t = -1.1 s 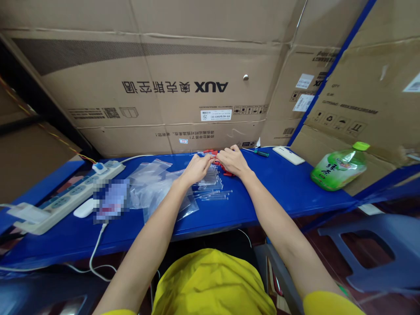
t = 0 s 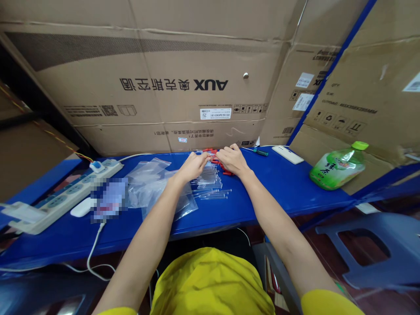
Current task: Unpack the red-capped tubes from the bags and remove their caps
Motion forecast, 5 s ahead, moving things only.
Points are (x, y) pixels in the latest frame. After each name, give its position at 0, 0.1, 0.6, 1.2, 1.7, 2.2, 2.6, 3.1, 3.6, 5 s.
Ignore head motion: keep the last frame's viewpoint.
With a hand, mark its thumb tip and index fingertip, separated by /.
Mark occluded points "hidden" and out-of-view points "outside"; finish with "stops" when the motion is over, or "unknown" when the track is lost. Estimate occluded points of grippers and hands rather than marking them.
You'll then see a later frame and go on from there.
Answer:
red tube cap: (215, 157) (214, 157) (233, 147) hidden hidden hidden hidden hidden hidden hidden
left hand: (211, 158)/(210, 163) (207, 158)/(206, 163) (213, 160)/(214, 161) (212, 158)/(211, 150) (202, 158)/(203, 156) (200, 159)/(202, 157) (193, 157)/(194, 154) (192, 157)/(193, 155) (195, 157)/(197, 156) (205, 157)/(205, 161)
right hand: (216, 156)/(216, 158) (220, 153)/(219, 155) (232, 147)/(229, 146) (214, 158)/(211, 159) (232, 158)/(234, 158) (229, 158)/(232, 158) (211, 160)/(210, 160) (205, 171)/(206, 171) (217, 161)/(217, 161) (209, 160)/(210, 162)

